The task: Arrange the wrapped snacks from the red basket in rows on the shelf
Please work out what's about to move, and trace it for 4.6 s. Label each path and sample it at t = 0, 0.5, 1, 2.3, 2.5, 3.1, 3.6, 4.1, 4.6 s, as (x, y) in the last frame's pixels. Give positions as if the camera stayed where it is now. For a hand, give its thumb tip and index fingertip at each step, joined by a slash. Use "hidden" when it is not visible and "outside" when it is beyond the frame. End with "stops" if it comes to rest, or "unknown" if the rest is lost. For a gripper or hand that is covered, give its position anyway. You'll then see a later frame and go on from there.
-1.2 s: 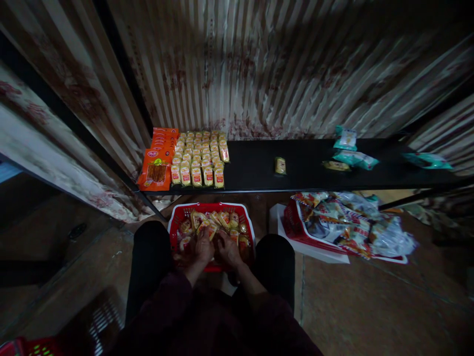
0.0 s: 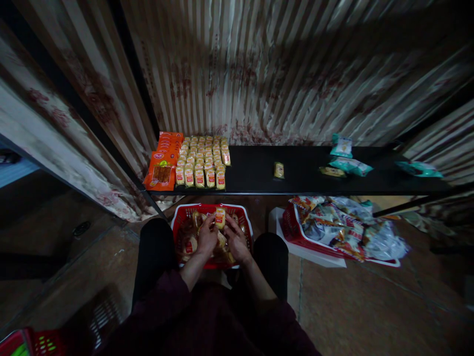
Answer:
yellow wrapped cake with red label: (220, 218) (221, 215) (219, 216) (219, 215) (219, 215) (224, 215) (228, 213) (232, 207) (240, 191)
left hand: (217, 227)/(218, 215) (222, 223)/(220, 216) (218, 225)/(219, 217) (216, 222)/(218, 220) (217, 222)/(217, 220) (222, 229)/(221, 217) (223, 230)/(224, 216) (225, 218)/(228, 214) (231, 204)/(237, 198)
right hand: (225, 226)/(226, 214) (225, 225)/(225, 213) (226, 225)/(223, 216) (224, 224)/(222, 213) (222, 224)/(222, 214) (225, 223)/(224, 218) (228, 221)/(227, 214) (236, 212)/(234, 206) (242, 198)/(242, 192)

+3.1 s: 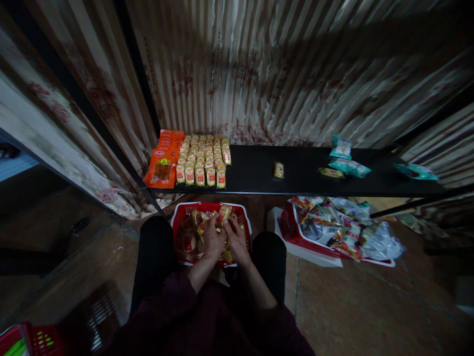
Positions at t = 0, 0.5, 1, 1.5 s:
yellow wrapped cake with red label: (224, 214) (228, 211) (233, 205) (241, 190)
left hand: (222, 228)/(221, 215) (223, 228)/(225, 214) (225, 217)/(228, 213) (232, 203)/(237, 197)
right hand: (225, 221)/(224, 216) (228, 219)/(227, 213) (236, 211)/(235, 205) (242, 197)/(242, 191)

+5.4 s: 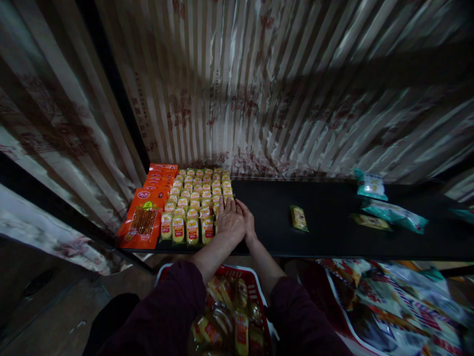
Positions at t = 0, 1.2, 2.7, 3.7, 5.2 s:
left hand: (242, 214)/(248, 205) (235, 216)/(234, 208) (227, 285)/(232, 256) (217, 269)/(228, 242) unknown

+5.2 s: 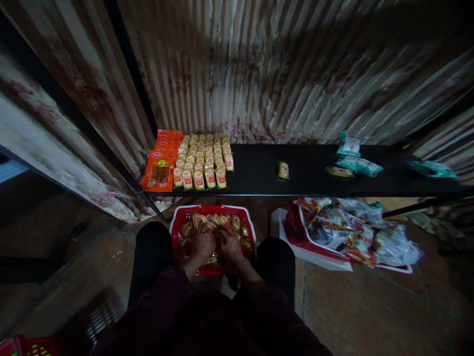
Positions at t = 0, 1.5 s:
right hand: (222, 239)/(216, 231) (219, 231)/(217, 221)

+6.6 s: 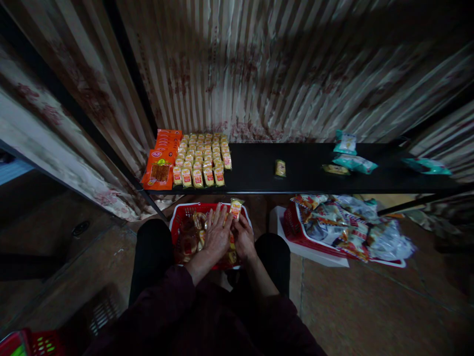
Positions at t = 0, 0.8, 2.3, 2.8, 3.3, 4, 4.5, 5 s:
yellow wrapped cake with red label: (235, 210) (240, 181) (230, 166) stops
left hand: (225, 229)/(233, 215) (233, 203)/(238, 187) (236, 181)/(236, 170) (239, 184)/(238, 171) (239, 186)/(236, 172) (243, 195)/(247, 195) (235, 225)/(237, 232) (222, 239)/(225, 241)

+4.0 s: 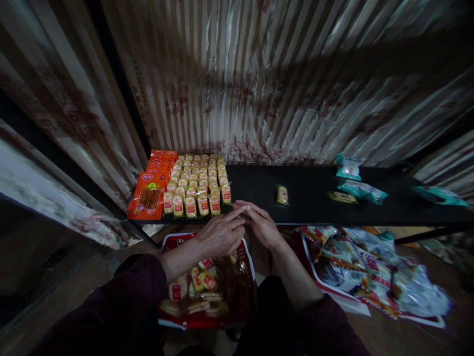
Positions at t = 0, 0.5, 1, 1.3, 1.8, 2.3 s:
left hand: (240, 236)/(245, 235) (231, 278)/(233, 288) (213, 296)/(218, 299) (201, 293)/(215, 291) (187, 254)/(186, 246) (195, 254)/(196, 251)
right hand: (246, 208)/(237, 204) (228, 257)/(219, 248) (213, 276)/(208, 263) (212, 264)/(207, 262) (199, 259)/(195, 253) (197, 259)/(195, 250)

